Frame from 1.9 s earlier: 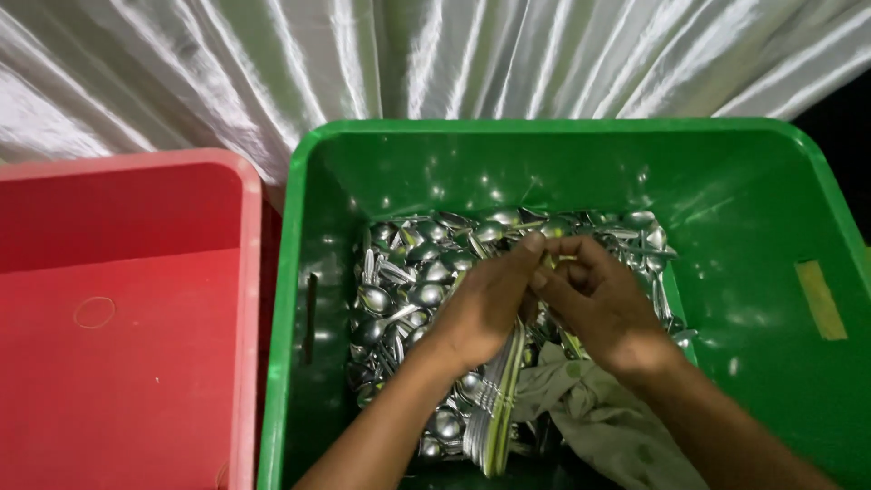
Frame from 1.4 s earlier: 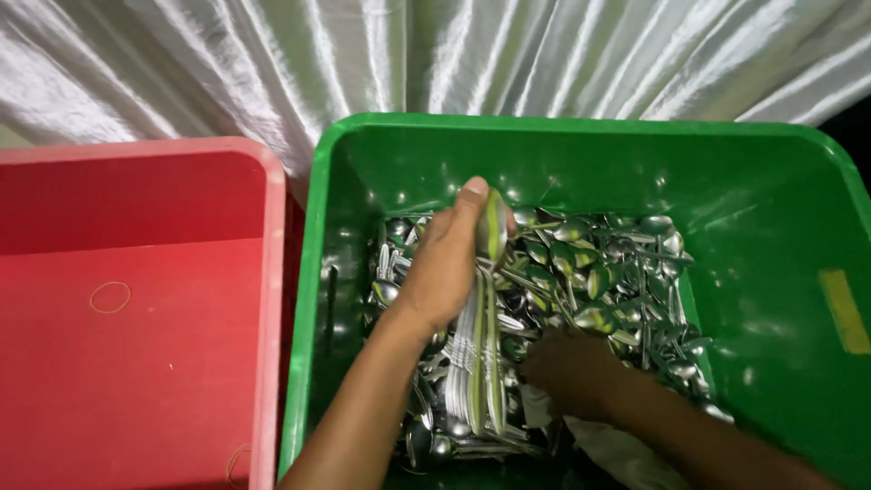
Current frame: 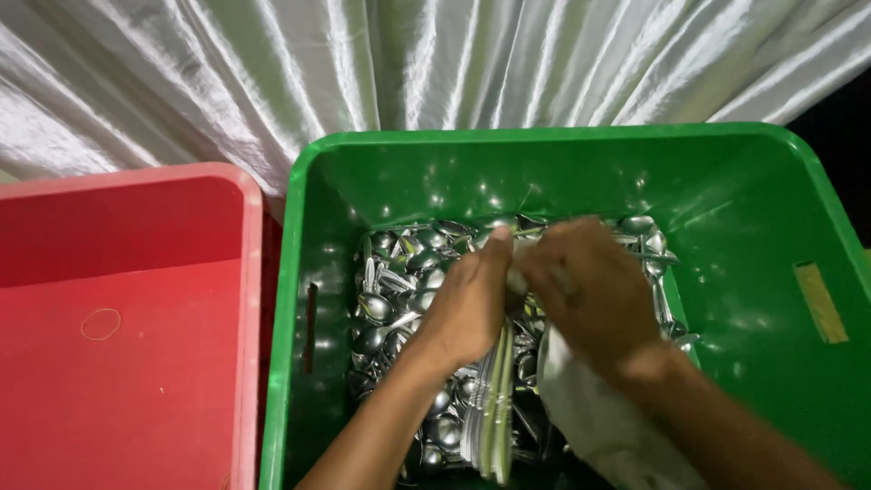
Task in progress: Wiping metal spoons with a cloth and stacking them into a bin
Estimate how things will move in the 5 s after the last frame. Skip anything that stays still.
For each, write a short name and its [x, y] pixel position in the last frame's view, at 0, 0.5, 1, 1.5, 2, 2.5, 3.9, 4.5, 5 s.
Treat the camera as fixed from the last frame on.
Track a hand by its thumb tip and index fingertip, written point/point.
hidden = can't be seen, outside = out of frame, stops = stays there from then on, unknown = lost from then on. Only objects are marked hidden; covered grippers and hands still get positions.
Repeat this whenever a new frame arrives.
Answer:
bunch of stacked metal spoons: [498, 357] [493, 358] [485, 359] [493, 359] [500, 356] [495, 358] [477, 315] [480, 321] [473, 326]
white wiping cloth: [599, 408] [599, 419] [601, 422] [598, 419] [599, 405] [597, 408] [525, 450] stops
left hand: [493, 226]/[517, 303] [497, 227]/[492, 304] [488, 231]/[530, 275] [497, 225]/[516, 299] [502, 222]/[504, 299] [506, 221]/[507, 302] [428, 202]/[485, 250] [418, 203]/[486, 247] [451, 203]/[479, 252]
right hand: [529, 264]/[539, 257] [521, 293]/[522, 281] [498, 298]/[506, 289] [515, 290]/[526, 299] [536, 267]/[545, 268] [542, 250]/[552, 270] [570, 265]/[561, 260] [506, 341]/[477, 285] [519, 354]/[492, 284]

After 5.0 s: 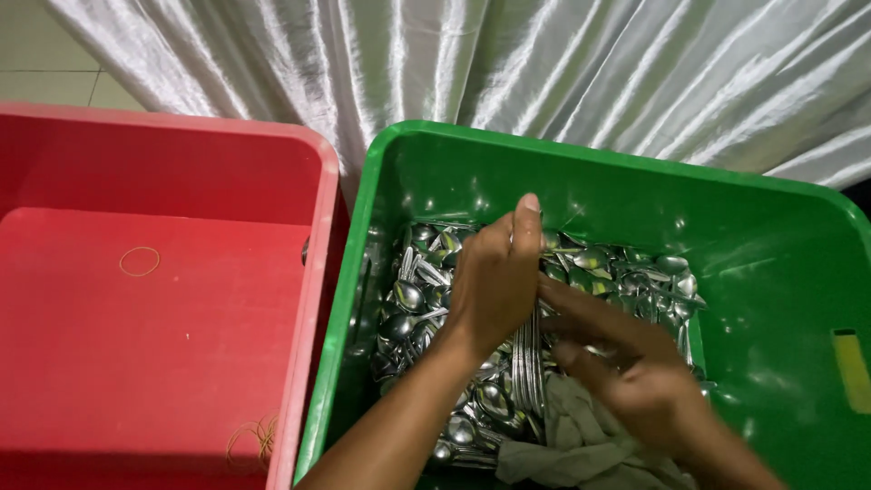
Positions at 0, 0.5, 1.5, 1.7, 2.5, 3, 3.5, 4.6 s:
bunch of stacked metal spoons: [527, 327] [501, 315] [554, 366] [553, 364] [547, 372] [552, 372] [560, 376] [507, 313]
white wiping cloth: [582, 446] [582, 424] [703, 433] [699, 436] [684, 436] [676, 429] [660, 432] [605, 479]
left hand: [528, 206]/[539, 258] [493, 187]/[526, 248] [572, 241]/[585, 318] [565, 244]/[558, 319] [577, 257]/[569, 326] [580, 258]/[578, 328] [589, 265]/[570, 336] [499, 186]/[528, 252]
right hand: [563, 362]/[544, 291] [540, 472]/[522, 456] [585, 321]/[593, 299] [579, 321]/[580, 297] [582, 347]/[573, 319] [580, 343]/[584, 314] [600, 329]/[598, 304] [544, 460]/[559, 461]

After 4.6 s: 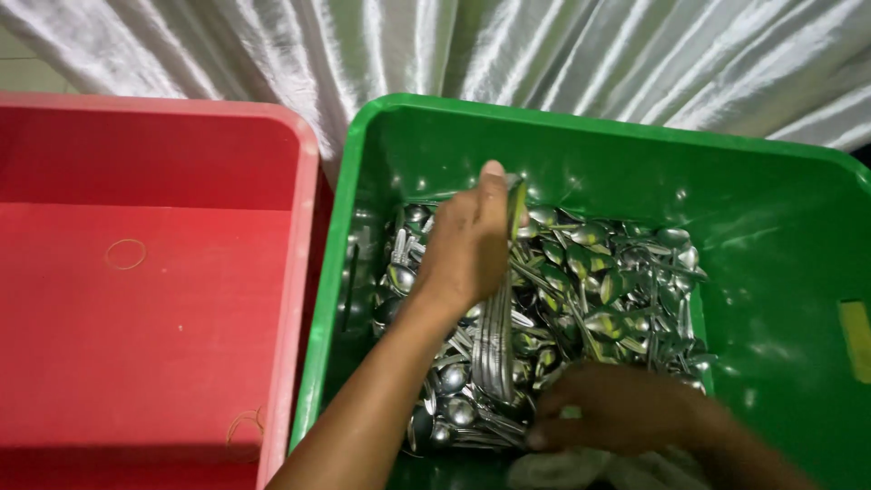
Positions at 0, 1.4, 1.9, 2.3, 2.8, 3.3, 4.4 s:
bunch of stacked metal spoons: [499, 297] [553, 362] [551, 362] [516, 311] [516, 319] [558, 349] [547, 352]
white wiping cloth: [599, 465] [636, 434] [636, 434] [601, 449] [625, 391] [675, 405] [667, 397]
single metal spoon: hidden [578, 361] [560, 372] hidden hidden hidden hidden
left hand: [490, 164]/[523, 233] [585, 243]/[578, 317] [627, 241]/[625, 303] [525, 179]/[555, 246] [528, 188]/[528, 260] [557, 224]/[580, 288] [565, 228]/[548, 306]
right hand: [540, 444]/[555, 445] [587, 285]/[603, 252] [577, 271]/[563, 278] [571, 404]/[583, 380] [606, 330]/[591, 311] [576, 309]/[583, 288] [576, 323]/[585, 310]

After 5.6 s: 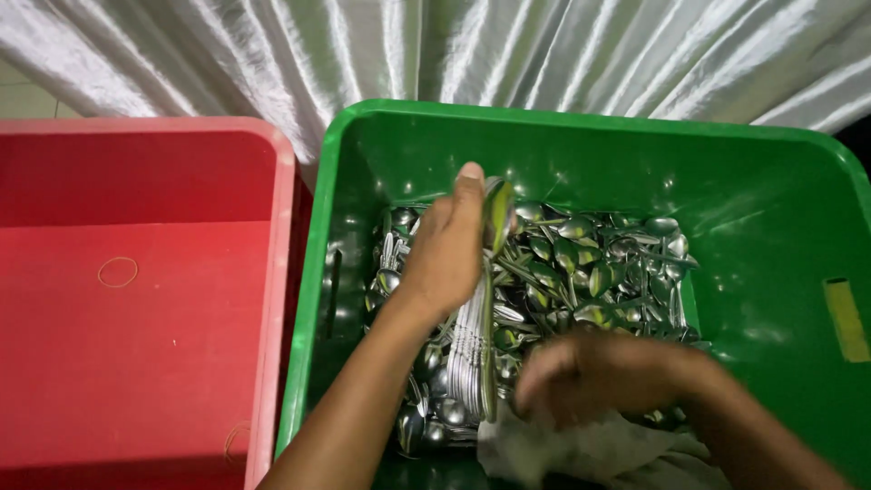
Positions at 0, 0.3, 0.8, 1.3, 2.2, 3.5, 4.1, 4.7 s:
bunch of stacked metal spoons: [479, 302] [478, 305] [482, 308] [521, 352] [494, 319] [537, 359] [541, 356] [550, 356]
white wiping cloth: [588, 448] [564, 437] [564, 437] [564, 437] [593, 429] [623, 399] [629, 404] [631, 407]
single metal spoon: hidden hidden [556, 337] [536, 355] hidden hidden hidden hidden
left hand: [463, 167]/[513, 236] [470, 164]/[501, 254] [481, 173]/[507, 260] [561, 224]/[571, 298] [496, 181]/[508, 268] [557, 231]/[551, 301] [560, 230]/[563, 298] [577, 237]/[564, 314]
right hand: [554, 414]/[525, 413] [495, 353]/[500, 339] [580, 266]/[583, 242] [567, 270]/[580, 249] [542, 373]/[533, 365] [568, 307]/[580, 294] [563, 278]/[573, 259] [579, 267]/[590, 274]

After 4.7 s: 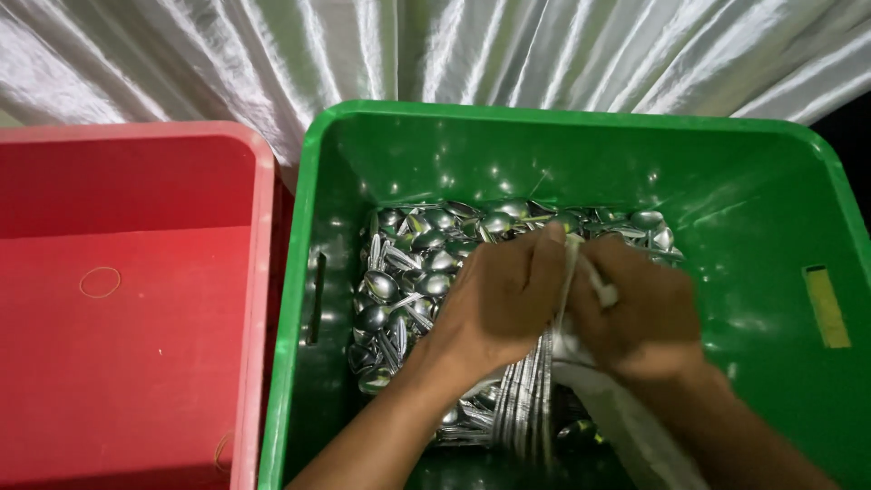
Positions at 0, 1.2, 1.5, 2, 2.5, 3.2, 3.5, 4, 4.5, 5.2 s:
bunch of stacked metal spoons: [535, 357] [458, 307] [454, 297] [474, 307] [527, 332] [473, 304] [464, 312] [517, 352] [510, 347] [502, 345]
white wiping cloth: [615, 406] [541, 444] [541, 444] [541, 444] [541, 444] [541, 444] [550, 459] [591, 395] [619, 407] [632, 418]
single metal spoon: hidden hidden hidden [604, 309] [537, 339] hidden hidden hidden hidden hidden
left hand: [559, 236]/[548, 313] [445, 176]/[454, 246] [431, 171]/[455, 239] [462, 181]/[501, 251] [513, 218]/[546, 275] [456, 174]/[492, 235] [438, 176]/[494, 235] [522, 223]/[545, 294] [515, 223]/[535, 308] [506, 224]/[527, 238]
right hand: [564, 266]/[576, 272] [490, 367]/[493, 360] [509, 389]/[516, 370] [569, 241]/[557, 237] [534, 254]/[517, 301] [483, 404]/[481, 368] [504, 420]/[489, 410] [542, 299]/[550, 267] [538, 298]/[544, 275] [533, 316]/[527, 297]

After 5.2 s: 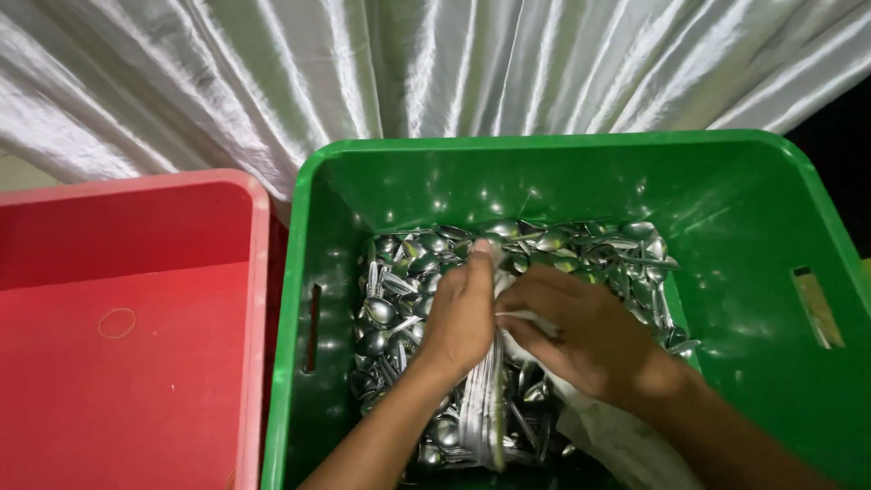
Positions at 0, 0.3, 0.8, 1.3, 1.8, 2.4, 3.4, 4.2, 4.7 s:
bunch of stacked metal spoons: [487, 362] [487, 365] [492, 363] [446, 313] [426, 295] [423, 302] [431, 309] [487, 356] [447, 332]
white wiping cloth: [599, 422] [599, 421] [584, 415] [598, 472] [553, 443] [553, 443] [553, 443] [553, 443] [539, 454]
left hand: [478, 247]/[505, 258] [483, 249]/[505, 269] [479, 235]/[523, 295] [414, 194]/[466, 210] [367, 187]/[424, 209] [354, 178]/[442, 212] [380, 203]/[443, 240] [528, 249]/[531, 299] [429, 201]/[474, 253]
right hand: [510, 332]/[501, 314] [508, 336]/[501, 318] [512, 306]/[506, 289] [552, 478]/[525, 460] [495, 416]/[488, 388] [502, 406]/[506, 388] [502, 313]/[492, 301] [514, 286]/[491, 288] [501, 409]/[475, 365]

